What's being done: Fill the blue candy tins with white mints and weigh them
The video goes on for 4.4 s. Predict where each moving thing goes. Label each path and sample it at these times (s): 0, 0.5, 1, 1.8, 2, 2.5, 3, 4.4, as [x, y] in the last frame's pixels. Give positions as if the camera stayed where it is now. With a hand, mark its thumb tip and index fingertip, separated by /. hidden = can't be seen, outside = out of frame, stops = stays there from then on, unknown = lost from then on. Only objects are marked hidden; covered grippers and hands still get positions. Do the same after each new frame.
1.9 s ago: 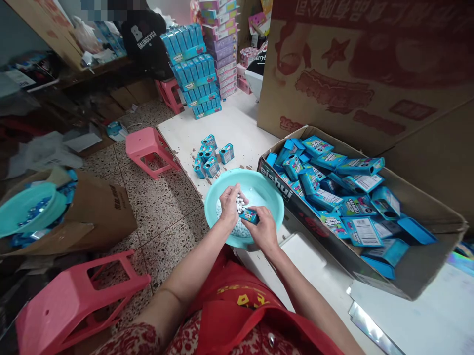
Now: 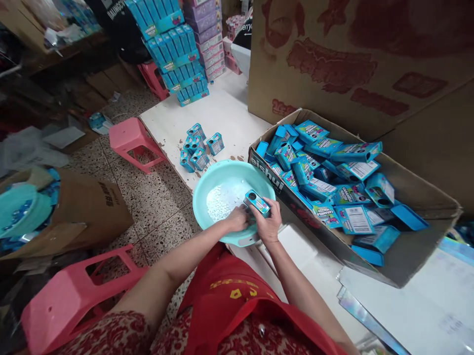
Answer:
blue candy tin: [258, 203] [259, 203] [238, 211] [241, 208] [244, 212] [300, 246] [300, 248] [248, 220]
handful of white mints: hidden hidden [224, 200] [230, 197] [227, 196] hidden hidden [238, 208]
left hand: [254, 221]/[250, 220] [233, 226]/[225, 225] [224, 184]/[222, 194] [228, 178]/[230, 190] [222, 174]/[224, 188] [230, 220]/[226, 211] [246, 222]/[243, 224] [233, 186]/[238, 198]
right hand: [254, 205]/[261, 197] [255, 204]/[262, 197] [235, 213]/[238, 205] [236, 212]/[239, 204] [239, 215]/[245, 206] [299, 249]/[307, 244] [324, 269]/[335, 264] [245, 224]/[249, 216]

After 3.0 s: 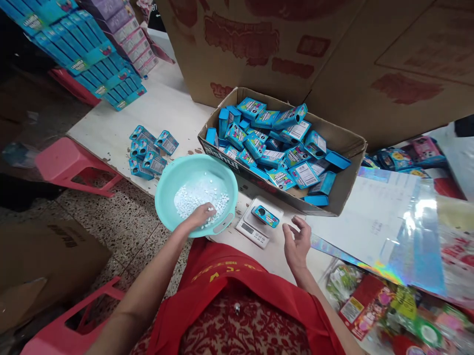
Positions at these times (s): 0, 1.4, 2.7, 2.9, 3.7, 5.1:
blue candy tin: [265, 216] [213, 208] [269, 216] stops
left hand: [216, 211]/[214, 213] [180, 181]/[190, 191] [205, 215]/[205, 214] [206, 216]/[206, 212] [206, 212]/[207, 210] [238, 198]/[243, 201]
right hand: [286, 225]/[294, 218] [209, 213]/[211, 204] [274, 223]/[285, 213] [291, 227]/[295, 222] [290, 232]/[292, 229] [295, 234]/[296, 232]

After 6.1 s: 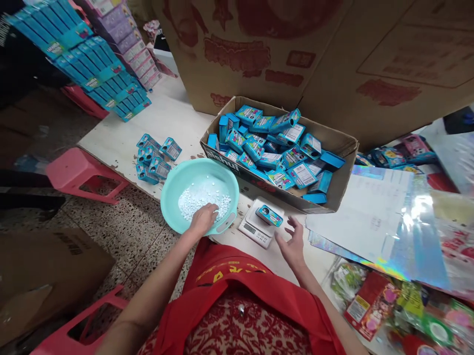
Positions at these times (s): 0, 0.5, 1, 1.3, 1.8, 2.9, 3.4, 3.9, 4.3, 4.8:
blue candy tin: [270, 215] [240, 205] [179, 148] [181, 151] stops
blue candy tin: [270, 160] [270, 160] [270, 160] [270, 160] [270, 160] [270, 160] [270, 160] [268, 161] [269, 153] [213, 204]
turquoise plastic basin: [200, 196] [200, 196] [200, 196] [200, 196] [200, 199] [189, 204] [199, 200] stops
handful of white mints: hidden hidden hidden hidden hidden hidden [217, 209] [204, 204] [202, 204] [194, 198]
left hand: [217, 213]/[220, 210] [233, 208]/[240, 198] [176, 151]/[172, 147] [181, 156]/[179, 151] [228, 200]/[229, 200] unknown
right hand: [277, 230]/[289, 217] [245, 212]/[248, 197] [272, 165]/[275, 162] [236, 200]/[238, 192] [230, 191]/[235, 192] [221, 196]/[222, 195] [230, 197]/[236, 189] [264, 154]/[272, 154] [263, 152]/[275, 144] [209, 208]/[208, 200]

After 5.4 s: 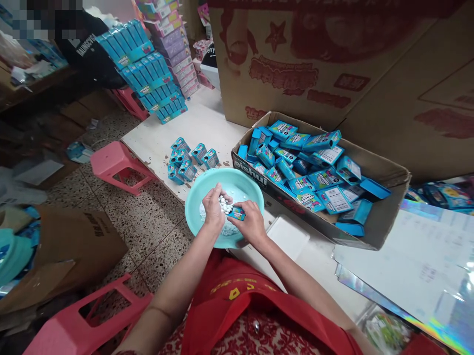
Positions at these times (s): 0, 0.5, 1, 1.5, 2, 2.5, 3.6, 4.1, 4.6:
blue candy tin: [235, 212] [236, 213] [237, 212] [235, 210] [236, 208] [248, 194] [244, 201] [232, 215] [229, 213]
handful of white mints: [224, 205] [228, 206] [229, 206] [228, 201] hidden hidden [216, 219] [215, 207] [218, 206]
left hand: [221, 183]/[223, 194] [223, 183]/[228, 195] [225, 182]/[227, 191] [225, 183]/[228, 192] [230, 184]/[233, 190] [232, 192]/[234, 193] [226, 210]/[220, 218] [212, 193]/[213, 199] [212, 187]/[217, 197]
right hand: [230, 216]/[232, 206] [232, 215]/[233, 207] [233, 213]/[233, 204] [232, 212]/[232, 204] [231, 211]/[234, 203] [243, 195]/[250, 188] [238, 202]/[244, 194] [231, 217]/[230, 210] [227, 216]/[227, 208]

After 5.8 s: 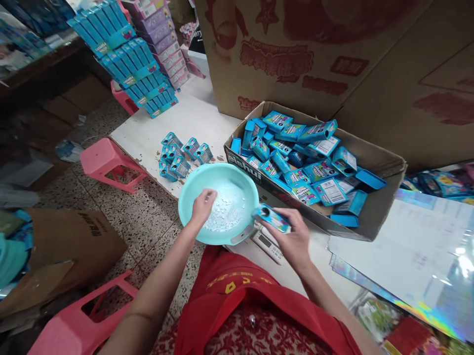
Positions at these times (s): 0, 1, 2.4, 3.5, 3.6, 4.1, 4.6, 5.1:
blue candy tin: [272, 219] [288, 229] [240, 214] [291, 228] stops
handful of white mints: hidden [224, 214] [224, 203] hidden hidden hidden hidden hidden
left hand: [216, 193]/[215, 195] [224, 203]/[227, 209] [218, 184]/[224, 200] [224, 221]/[222, 225] [224, 222]/[223, 227] [226, 222]/[225, 226] [226, 222]/[225, 225] [237, 224]/[236, 221]
right hand: [266, 220]/[272, 210] [315, 238]/[317, 231] [236, 218]/[240, 209] [291, 231]/[298, 227] [289, 235]/[301, 228] [313, 249]/[311, 245] [310, 249]/[307, 245] [308, 249]/[304, 245]

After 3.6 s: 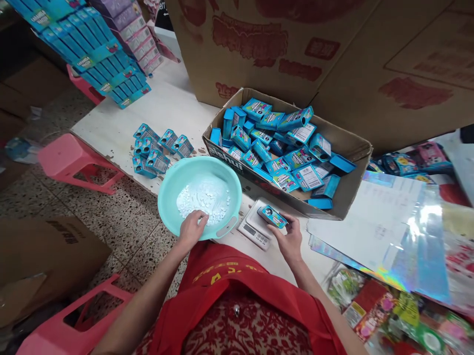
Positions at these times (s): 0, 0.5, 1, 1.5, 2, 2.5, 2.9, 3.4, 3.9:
blue candy tin: [273, 217] [272, 216] [272, 216] [272, 216] [272, 216] [270, 216] [231, 211] [222, 207] [269, 218]
handful of white mints: hidden hidden hidden hidden hidden [210, 209] [213, 203] [202, 198] hidden
left hand: [207, 216]/[206, 221] [209, 216]/[209, 220] [209, 216]/[209, 220] [221, 217]/[221, 214] [219, 212]/[214, 217] [213, 193]/[212, 202] [208, 177]/[211, 196] [190, 175]/[200, 192] [204, 221]/[203, 214]
right hand: [270, 223]/[281, 215] [292, 234]/[291, 229] [290, 234]/[288, 230] [288, 234]/[285, 230] [289, 233]/[287, 231] [267, 219]/[274, 212] [226, 217]/[229, 206] [217, 213]/[221, 203] [268, 222]/[274, 215]

